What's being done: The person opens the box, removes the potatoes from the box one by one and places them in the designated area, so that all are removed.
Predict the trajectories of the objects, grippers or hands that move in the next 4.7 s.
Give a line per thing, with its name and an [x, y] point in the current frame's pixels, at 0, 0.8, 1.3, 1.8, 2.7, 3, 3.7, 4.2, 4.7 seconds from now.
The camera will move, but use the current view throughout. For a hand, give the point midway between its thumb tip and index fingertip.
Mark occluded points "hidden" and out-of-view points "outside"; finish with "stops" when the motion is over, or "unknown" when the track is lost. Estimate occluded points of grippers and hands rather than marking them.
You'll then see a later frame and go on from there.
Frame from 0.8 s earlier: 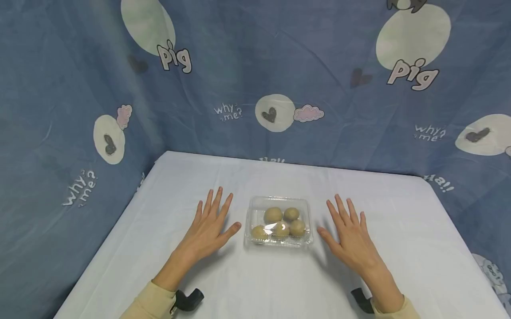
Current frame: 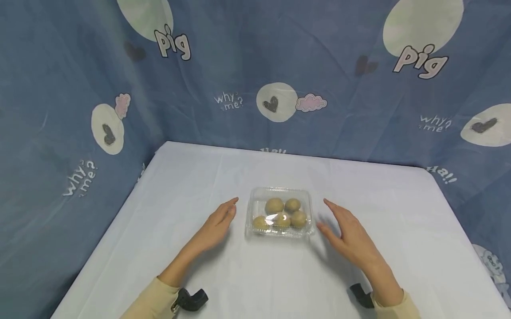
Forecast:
left hand: [229, 202] [242, 225] [243, 227] stops
right hand: [313, 212] [298, 236] [297, 234] [298, 234] [299, 232] [298, 233] [298, 237] [305, 224] [312, 212]

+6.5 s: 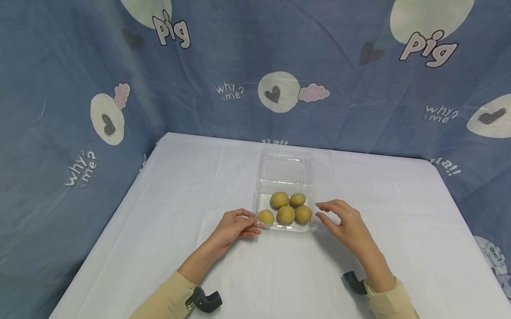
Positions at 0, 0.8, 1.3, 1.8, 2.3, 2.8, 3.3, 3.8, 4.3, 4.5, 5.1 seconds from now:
right hand: [310, 211] [294, 212] [294, 215] [295, 215] [292, 214] [293, 217] [285, 215] stops

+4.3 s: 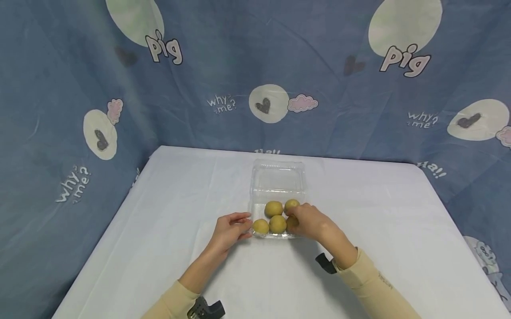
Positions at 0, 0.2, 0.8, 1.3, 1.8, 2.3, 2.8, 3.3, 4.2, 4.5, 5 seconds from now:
small yellow potato: [292, 224] [292, 224] [292, 224] [293, 223] [294, 222] [296, 219] [296, 216] [298, 213] [311, 206] [314, 205] [318, 205]
right hand: [280, 222] [280, 222] [280, 222] [281, 223] [282, 221] [284, 218] [286, 215] [290, 211] [303, 204] [306, 203] [310, 202]

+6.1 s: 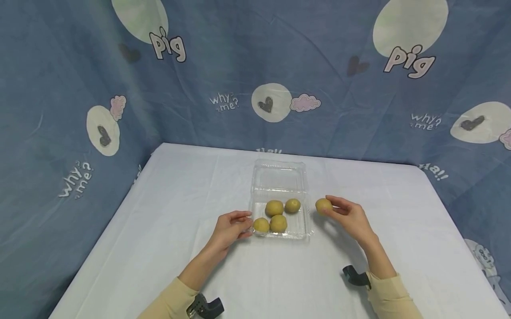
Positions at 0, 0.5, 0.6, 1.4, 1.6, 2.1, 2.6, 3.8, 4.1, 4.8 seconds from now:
right hand: [316, 203] [319, 203] [320, 203] [323, 205] [323, 206] [324, 206] [325, 205] [336, 209] [338, 213] [330, 220]

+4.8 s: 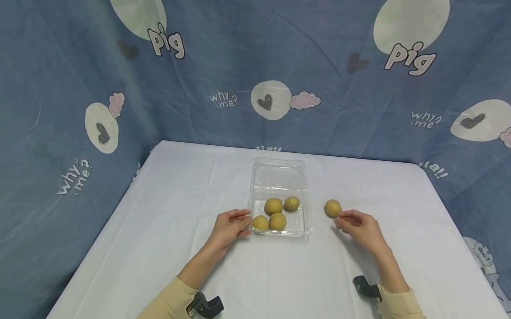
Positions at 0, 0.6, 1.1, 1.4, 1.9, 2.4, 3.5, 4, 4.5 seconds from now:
right hand: [329, 218] [321, 217] [315, 215] [312, 214] [309, 212] [306, 209] [298, 208] [294, 206] [289, 207]

